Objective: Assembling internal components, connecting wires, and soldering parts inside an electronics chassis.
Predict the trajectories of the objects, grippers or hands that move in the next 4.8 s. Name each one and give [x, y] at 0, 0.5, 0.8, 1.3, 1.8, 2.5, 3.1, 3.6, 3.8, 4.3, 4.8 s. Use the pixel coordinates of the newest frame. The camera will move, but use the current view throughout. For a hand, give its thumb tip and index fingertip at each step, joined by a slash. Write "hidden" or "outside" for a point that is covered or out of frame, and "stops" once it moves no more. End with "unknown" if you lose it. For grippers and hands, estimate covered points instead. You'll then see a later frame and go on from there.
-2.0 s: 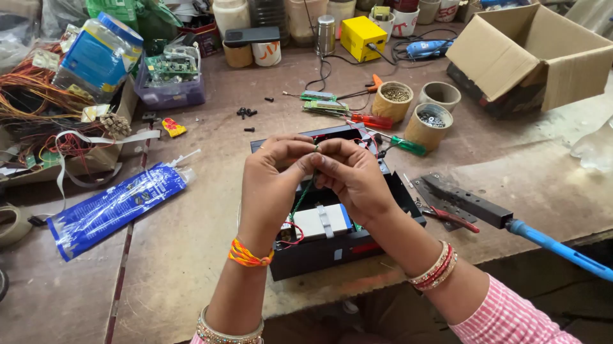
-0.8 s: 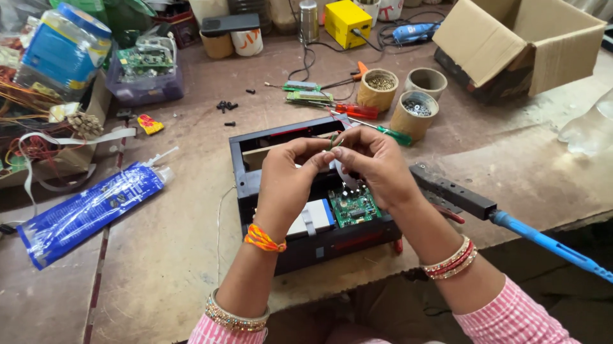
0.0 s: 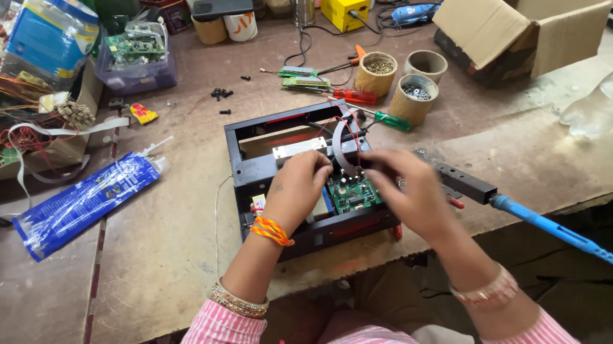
blue soldering iron: [510, 205] [510, 205] [511, 212] [521, 213] [502, 207] [414, 182] [419, 176] [418, 177] [417, 178] [417, 183] [414, 183]
left hand: [329, 167]/[324, 165] [336, 164]/[334, 164] [346, 154]/[342, 152] [326, 166]/[323, 166] [325, 174]/[325, 174] [314, 181]/[319, 180] stops
right hand: [370, 175]/[365, 155] [522, 224]/[542, 209] [513, 214]/[524, 208] [511, 212]/[526, 207] [515, 201]/[520, 192] [427, 174]/[435, 179] [417, 173]/[425, 179] [416, 175]/[423, 180] [416, 176]/[422, 182] [418, 178]/[425, 187] [419, 178]/[424, 188]

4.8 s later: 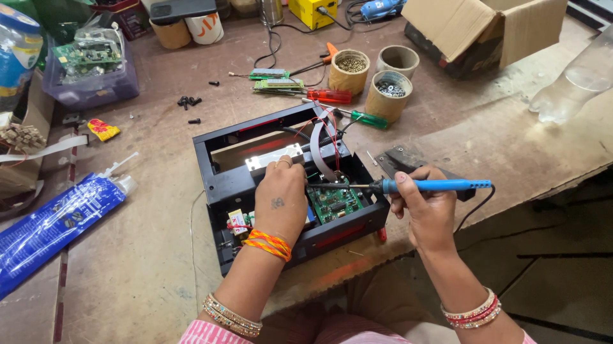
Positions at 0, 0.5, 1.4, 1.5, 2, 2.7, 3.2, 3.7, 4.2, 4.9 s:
blue soldering iron: [399, 186] [432, 190] [449, 191] [450, 191] [446, 193] [411, 190] [401, 189] [399, 190] [402, 189] [417, 191]
right hand: [402, 176]/[408, 186] [436, 181]/[440, 188] [457, 181]/[461, 185] [458, 183]/[461, 187] [453, 185]/[457, 190] [415, 180]/[420, 187] [403, 181]/[409, 187] [400, 182]/[405, 187] [404, 181]/[409, 187] [420, 183]/[426, 188]

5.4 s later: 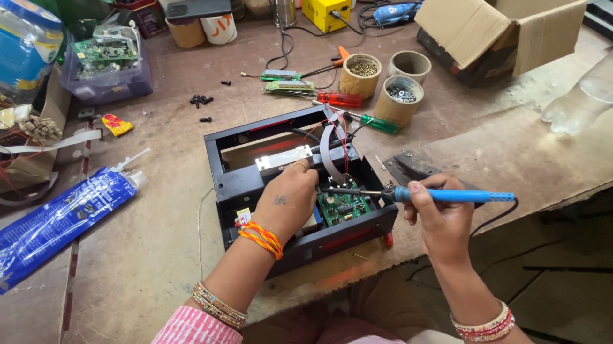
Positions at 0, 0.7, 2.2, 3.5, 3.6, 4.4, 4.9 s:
blue soldering iron: [413, 194] [410, 193] [475, 194] [506, 192] [513, 193] [526, 189] [539, 185]
left hand: [310, 187]/[311, 187] [311, 188]/[311, 187] [313, 189]/[313, 187] [313, 187]/[311, 186] [311, 188]/[314, 185] [238, 193]/[233, 177] [249, 191]/[213, 165]
right hand: [417, 186]/[422, 191] [412, 185]/[417, 190] [486, 187]/[490, 190] [519, 185]/[522, 196] [527, 186]/[528, 199] [539, 183]/[538, 198] [555, 183]/[557, 197]

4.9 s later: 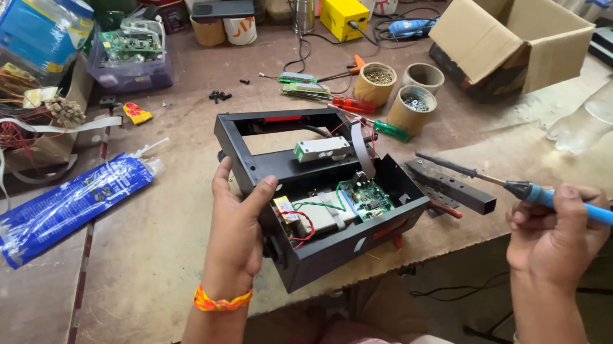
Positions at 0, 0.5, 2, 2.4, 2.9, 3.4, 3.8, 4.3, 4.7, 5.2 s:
blue soldering iron: [546, 197] [561, 200] [453, 199] [434, 195] [427, 195] [426, 195] [446, 198] [456, 199] [436, 196] [421, 193]
left hand: [270, 182]/[233, 156] [317, 172]/[257, 138] [244, 187]/[239, 167] [329, 178]/[331, 175] [324, 181]/[326, 181] [327, 184]/[326, 183] [324, 183]/[320, 179] [330, 191]/[321, 182] [323, 183]/[322, 181] [322, 176]/[317, 175]
right hand: [562, 196]/[563, 209] [575, 197]/[574, 210] [461, 192]/[466, 190] [435, 188]/[441, 189] [430, 189]/[435, 190] [430, 187]/[436, 189] [448, 190]/[454, 192] [453, 206]/[459, 190] [434, 200]/[440, 187] [417, 199]/[424, 185]

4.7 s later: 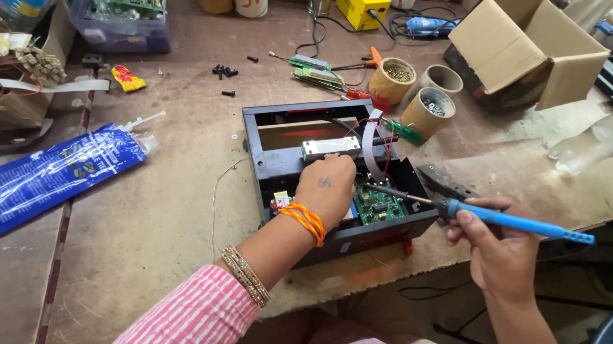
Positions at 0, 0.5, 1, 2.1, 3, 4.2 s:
blue soldering iron: [469, 211] [452, 206] [447, 212] [453, 173] [434, 168] [514, 192]
left hand: [342, 183]/[341, 180] [343, 176]/[337, 173] [343, 176]/[337, 174] [317, 151]/[307, 145] [316, 150]/[306, 146] [312, 149]/[303, 145]
right hand: [468, 215]/[475, 202] [448, 212]/[456, 198] [441, 219]/[450, 204] [448, 171]/[459, 172] [429, 169]/[439, 168] [522, 200]/[530, 196]

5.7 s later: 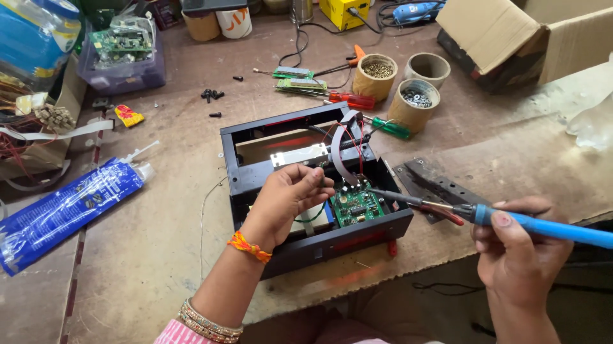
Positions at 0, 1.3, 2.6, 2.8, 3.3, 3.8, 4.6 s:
blue soldering iron: [496, 218] [426, 207] [418, 205] [425, 208] [425, 207] [415, 205] [416, 207]
left hand: [318, 171]/[321, 179] [324, 187]/[317, 187] [310, 189]/[314, 185] stops
right hand: [502, 214]/[505, 220] [424, 205]/[432, 199] [415, 205]/[422, 196] [421, 207]/[429, 199] [423, 208]/[431, 199] [413, 205]/[421, 197] [412, 208]/[419, 198]

